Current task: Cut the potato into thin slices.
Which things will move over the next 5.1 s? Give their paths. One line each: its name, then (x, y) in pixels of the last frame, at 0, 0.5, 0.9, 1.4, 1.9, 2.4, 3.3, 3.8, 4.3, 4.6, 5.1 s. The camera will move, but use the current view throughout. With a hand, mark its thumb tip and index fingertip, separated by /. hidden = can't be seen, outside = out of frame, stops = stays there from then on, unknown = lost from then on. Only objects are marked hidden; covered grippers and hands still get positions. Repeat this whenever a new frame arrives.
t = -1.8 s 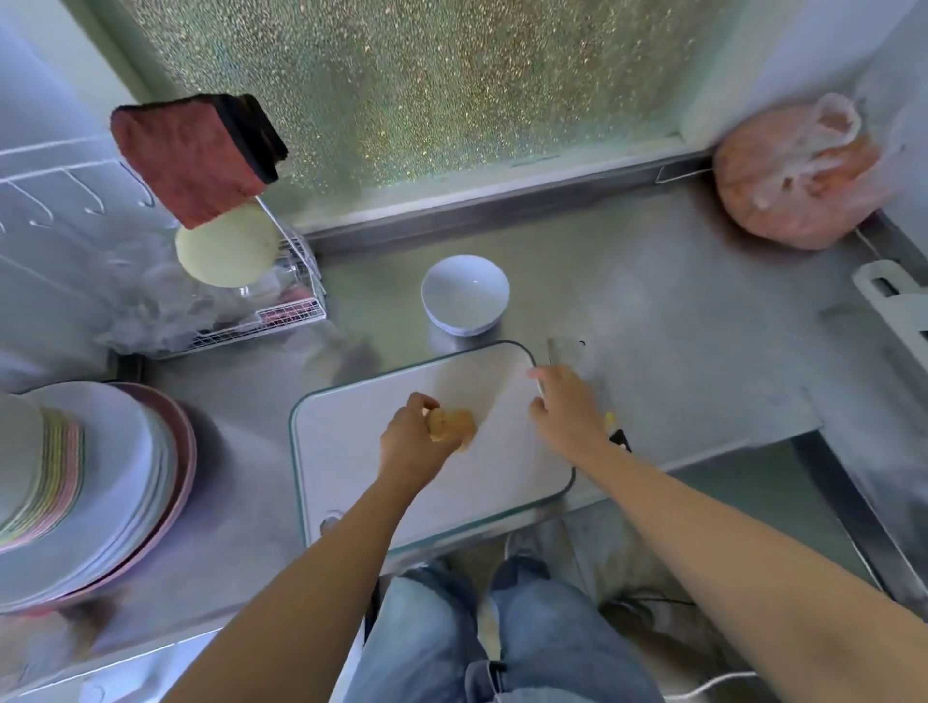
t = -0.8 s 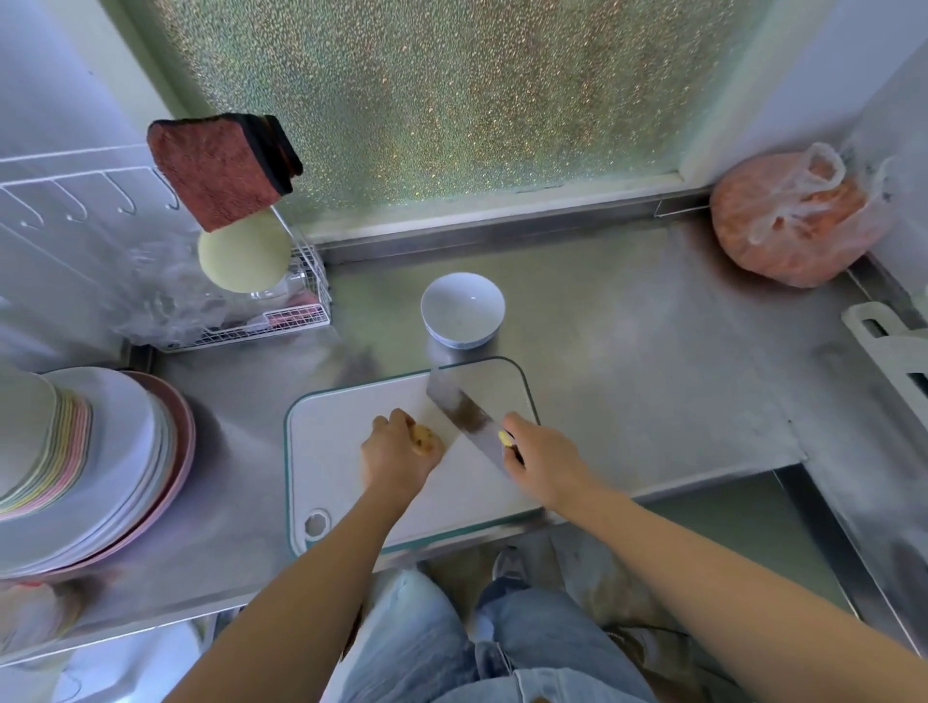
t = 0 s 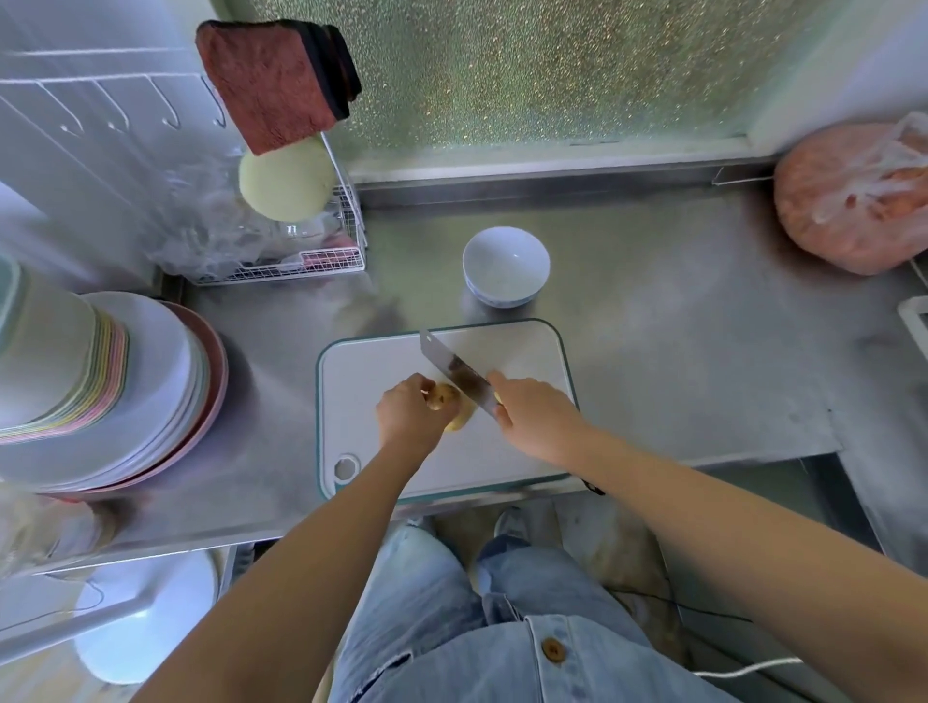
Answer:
right hand: (494, 398)/(489, 382) (498, 418)/(488, 395) (497, 407)/(492, 391) (493, 416)/(485, 399) (495, 395)/(492, 382) (500, 411)/(494, 394) (502, 400)/(493, 380) (484, 415)/(475, 389) (500, 395)/(495, 383) (501, 406)/(491, 382) (486, 413)/(484, 398)

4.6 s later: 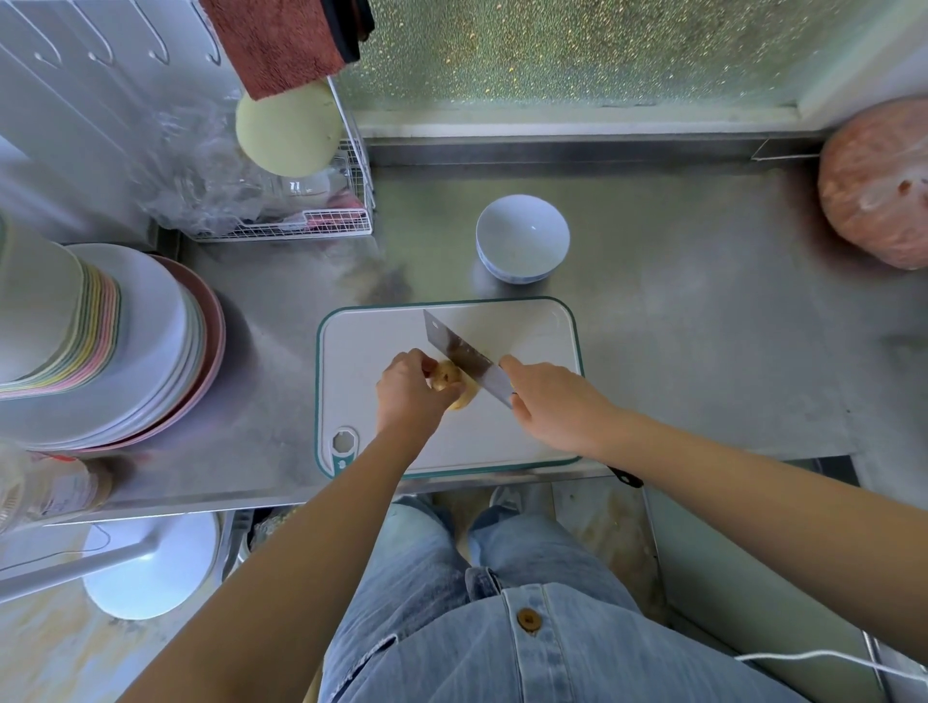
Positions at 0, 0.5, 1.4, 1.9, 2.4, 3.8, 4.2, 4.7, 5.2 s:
black-handled cleaver: (487, 374) (471, 373) (480, 375) (471, 373) (480, 369) (481, 371) (469, 374) (473, 361) (481, 370)
right hand: (508, 390)/(499, 363) (491, 395)/(490, 379) (501, 392)/(493, 367) (489, 395)/(491, 382) (505, 383)/(504, 369) (508, 387)/(508, 374) (487, 394)/(490, 381) (491, 384)/(496, 371) (508, 383)/(509, 372)

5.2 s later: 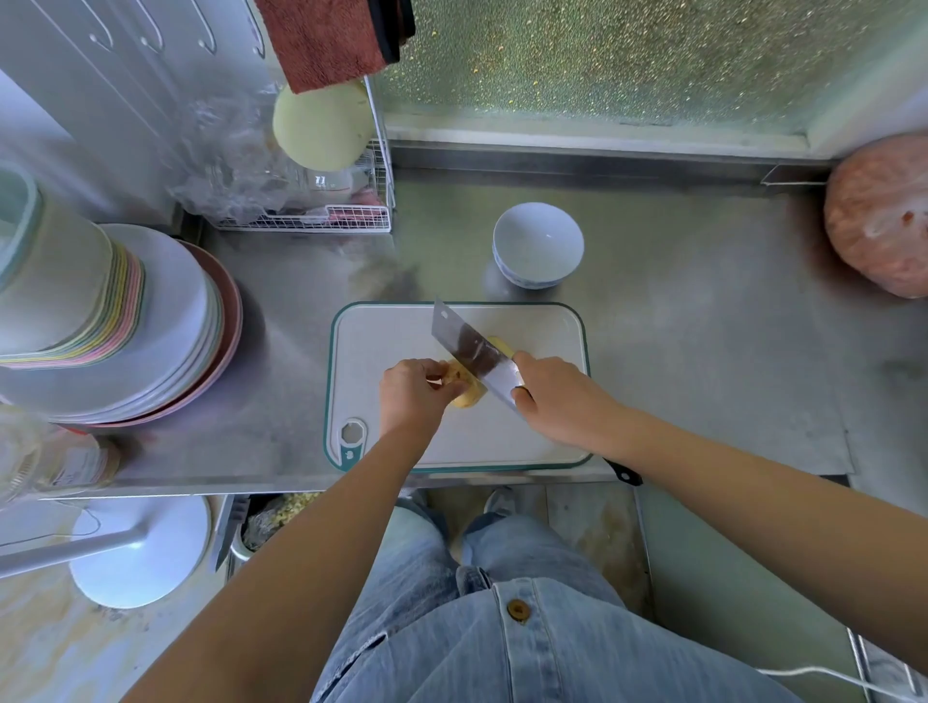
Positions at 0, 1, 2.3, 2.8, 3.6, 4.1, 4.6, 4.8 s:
peeled potato: (463, 384) (456, 380) (438, 382) (446, 382) (460, 384) stops
black-handled cleaver: (494, 368) (472, 342) (472, 395) (507, 364) (491, 371) (474, 376) (482, 376) (492, 358)
left hand: (462, 376)/(448, 364) (467, 384)/(445, 369) (450, 389)/(429, 372) (456, 386)/(436, 367) (454, 363)/(446, 364) (459, 364)/(448, 368) stops
right hand: (521, 381)/(521, 372) (486, 358)/(489, 352) (486, 411)/(489, 399) (522, 384)/(528, 374) (511, 388)/(514, 383) (487, 396)/(488, 383) (496, 399)/(503, 388) (512, 383)/(515, 379)

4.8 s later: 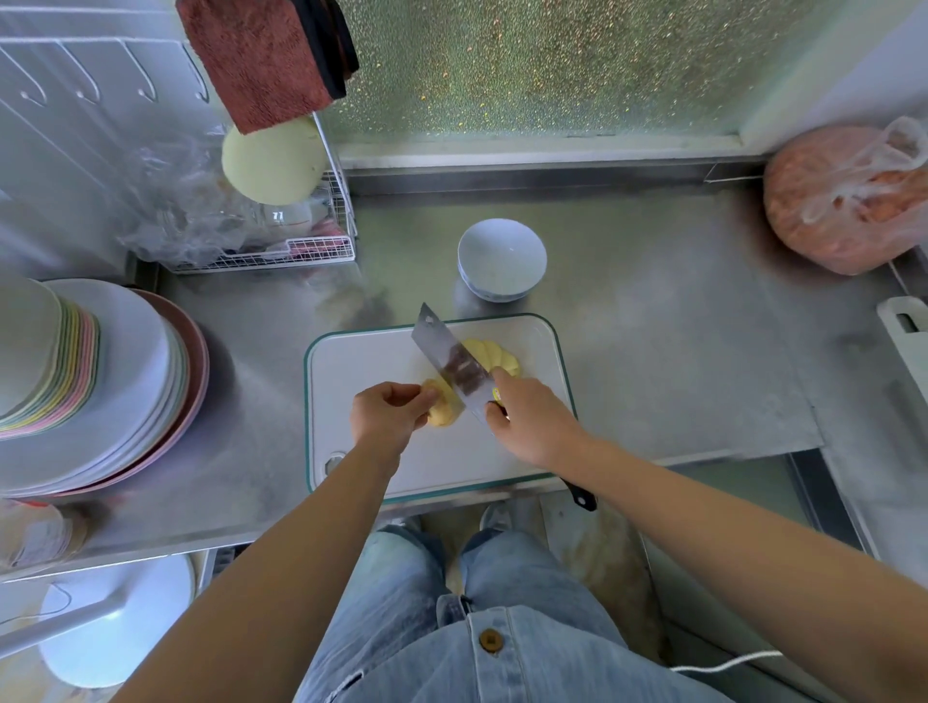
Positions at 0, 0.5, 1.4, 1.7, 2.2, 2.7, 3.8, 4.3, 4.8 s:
black-handled cleaver: (470, 375) (465, 394) (461, 375) (462, 383) (463, 395) (441, 398) (450, 391) (440, 392) (454, 381)
right hand: (491, 399)/(494, 394) (485, 412)/(485, 401) (481, 395)/(486, 392) (485, 401)/(484, 395) (487, 414)/(488, 410) (458, 424)/(464, 418) (470, 410)/(473, 405) (456, 419)/(466, 415) (475, 399)/(481, 397)

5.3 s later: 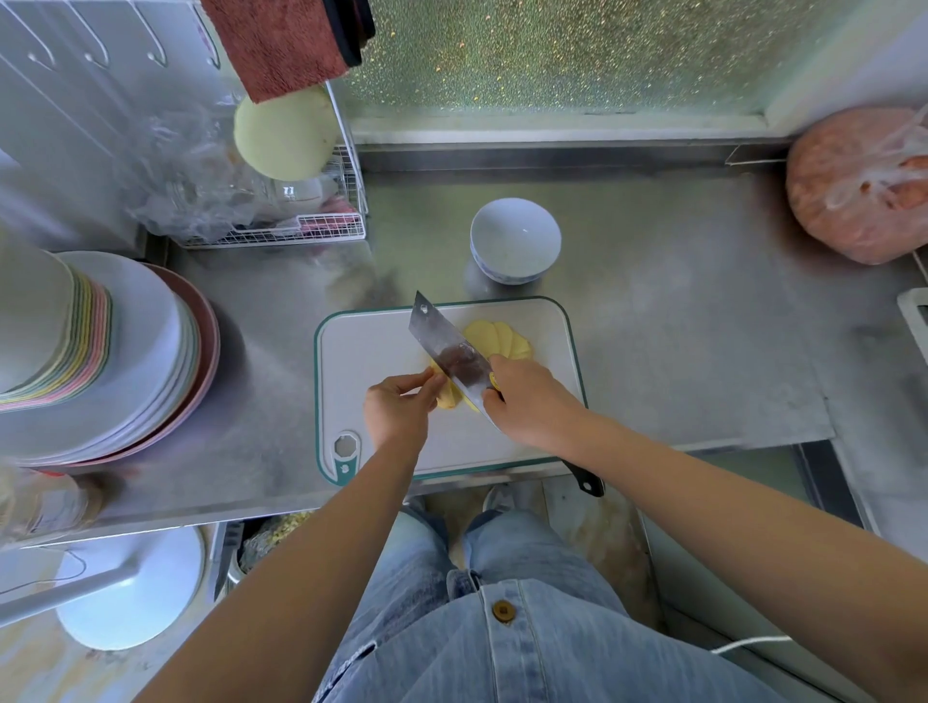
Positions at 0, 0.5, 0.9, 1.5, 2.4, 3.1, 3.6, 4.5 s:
peeled potato: (445, 390) (444, 391) (441, 390) (444, 386) (417, 391) stops
black-handled cleaver: (468, 367) (459, 366) (445, 371) (451, 363) (436, 389) (442, 391) (440, 373) (426, 384)
left hand: (445, 373)/(436, 373) (440, 375)/(434, 376) (441, 375)/(435, 374) (446, 377)/(433, 373) (414, 384)/(418, 395) (424, 376)/(424, 388) stops
right hand: (492, 385)/(499, 392) (481, 386)/(483, 392) (468, 393)/(467, 395) (474, 390)/(475, 381) (450, 407)/(451, 396) (460, 411)/(461, 401) (454, 393)/(457, 386) (446, 408)/(449, 406)

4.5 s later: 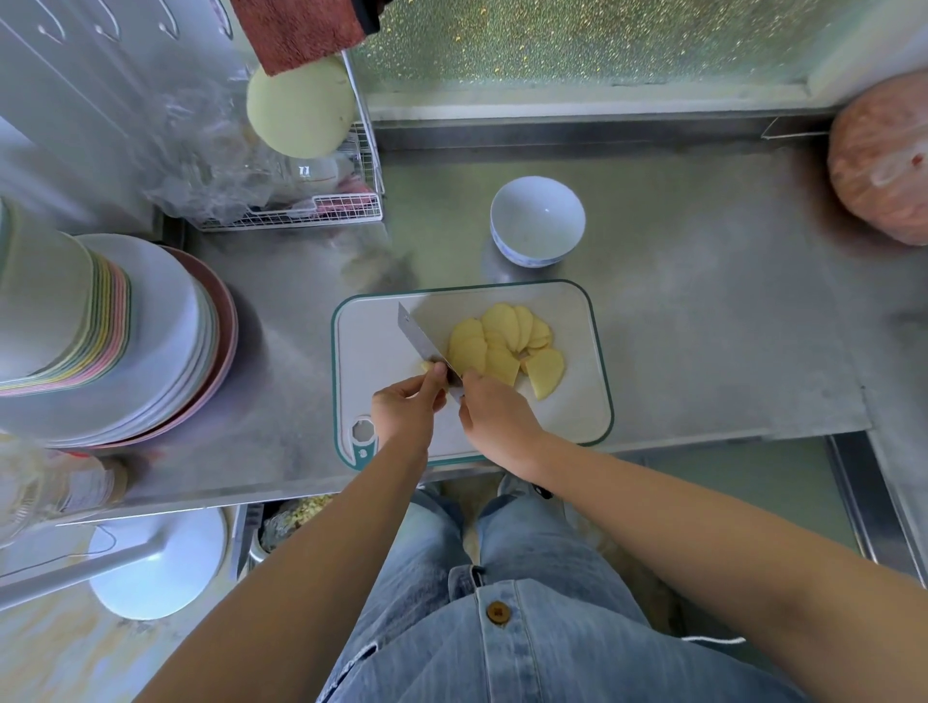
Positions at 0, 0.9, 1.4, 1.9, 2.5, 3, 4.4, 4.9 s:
black-handled cleaver: (445, 370) (464, 364) (469, 369) (454, 360) (441, 355) (448, 355) (438, 376) (429, 370)
left hand: (441, 362)/(446, 377) (439, 368)/(441, 375) (441, 367)/(443, 374) (442, 367)/(446, 374) (438, 366)/(441, 377) (442, 366)/(442, 380) (429, 376)/(434, 399) (429, 376)/(432, 396)
right hand: (465, 395)/(468, 392) (483, 385)/(486, 380) (492, 391)/(495, 391) (470, 377)/(473, 370) (457, 372)/(464, 376) (471, 380)/(471, 380) (467, 406)/(464, 395) (457, 395)/(451, 385)

